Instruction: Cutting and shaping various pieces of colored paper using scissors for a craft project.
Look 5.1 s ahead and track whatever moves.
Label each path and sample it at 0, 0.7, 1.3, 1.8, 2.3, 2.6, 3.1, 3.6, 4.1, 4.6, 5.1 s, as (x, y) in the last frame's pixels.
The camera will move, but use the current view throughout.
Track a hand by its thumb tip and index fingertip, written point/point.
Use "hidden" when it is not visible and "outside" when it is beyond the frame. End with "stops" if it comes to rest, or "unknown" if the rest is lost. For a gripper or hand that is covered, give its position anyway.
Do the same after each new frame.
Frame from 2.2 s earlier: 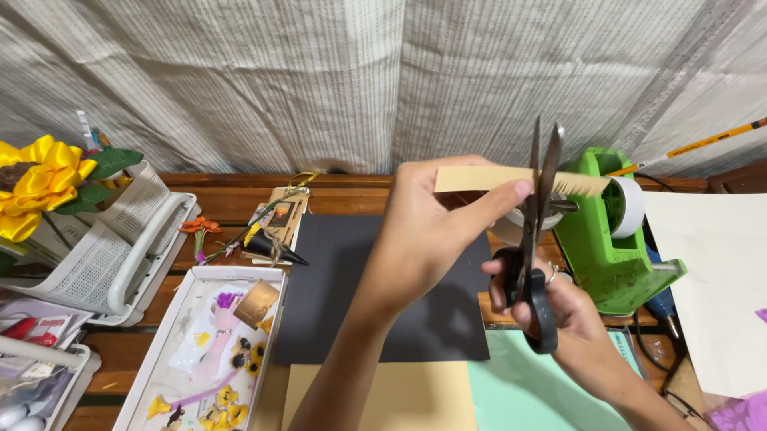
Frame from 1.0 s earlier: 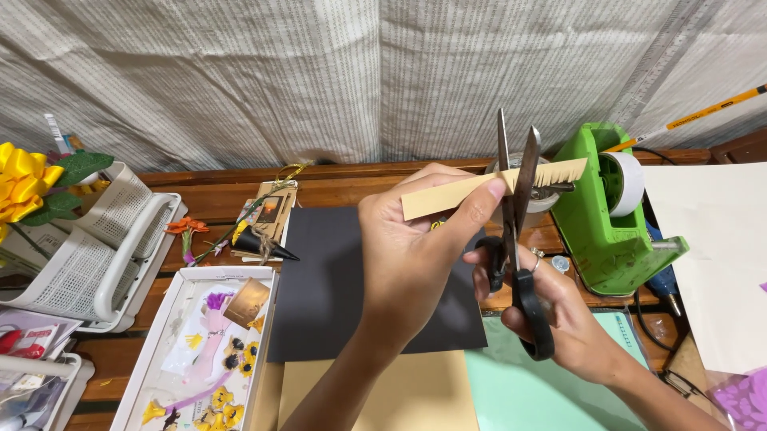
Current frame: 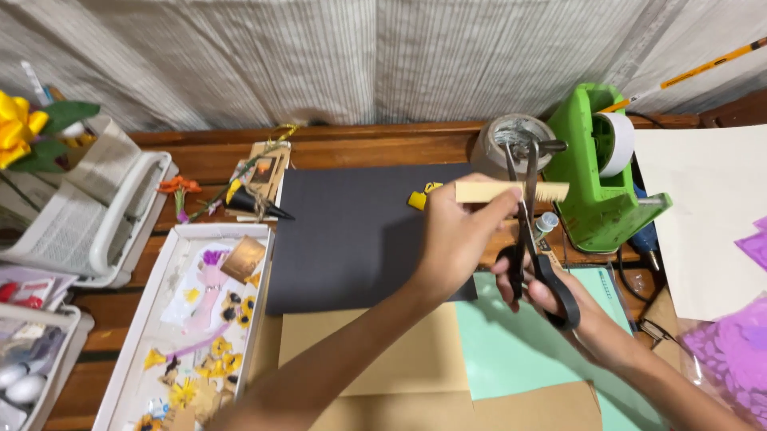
black-handled scissors: (527, 239) (505, 267) (494, 297) (497, 299) (498, 296) (495, 299) (496, 298) (496, 298) (495, 297) (489, 297) (487, 300)
fringed tan paper strip: (511, 192) (483, 220) (475, 251) stops
left hand: (517, 192)/(512, 199) (485, 220)/(483, 231) (481, 251)/(479, 269) (485, 259)/(479, 275) (484, 258)/(476, 284) stops
right hand: (531, 285)/(495, 272) (510, 298)/(480, 296) (497, 348)/(470, 322) (502, 347)/(473, 320) (502, 349)/(474, 325) (494, 350)/(478, 329) (495, 348)/(475, 326) (494, 349)/(473, 327) (490, 345)/(472, 328) (480, 346)/(466, 325) (486, 341)/(469, 327)

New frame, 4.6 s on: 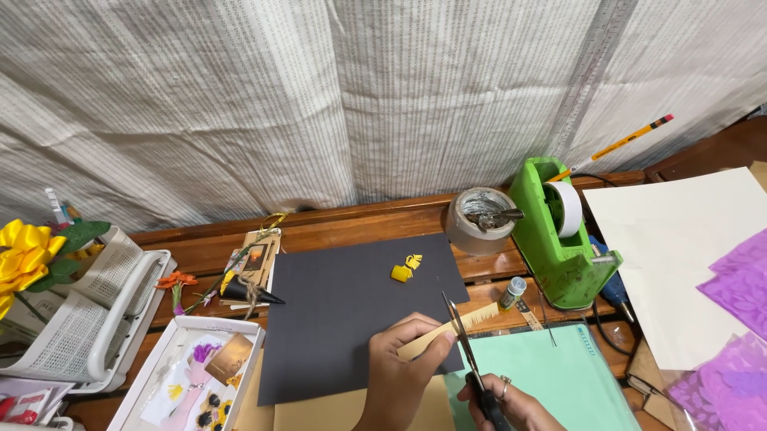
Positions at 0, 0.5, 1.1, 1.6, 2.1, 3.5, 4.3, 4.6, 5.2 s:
left hand: (450, 332)/(447, 353) (451, 332)/(448, 356) (451, 329)/(448, 351) (450, 328)/(445, 347) (449, 324)/(454, 336) (455, 330)/(458, 346) stops
right hand: (469, 420)/(455, 398) (477, 414)/(459, 399) (480, 419)/(461, 399) stops

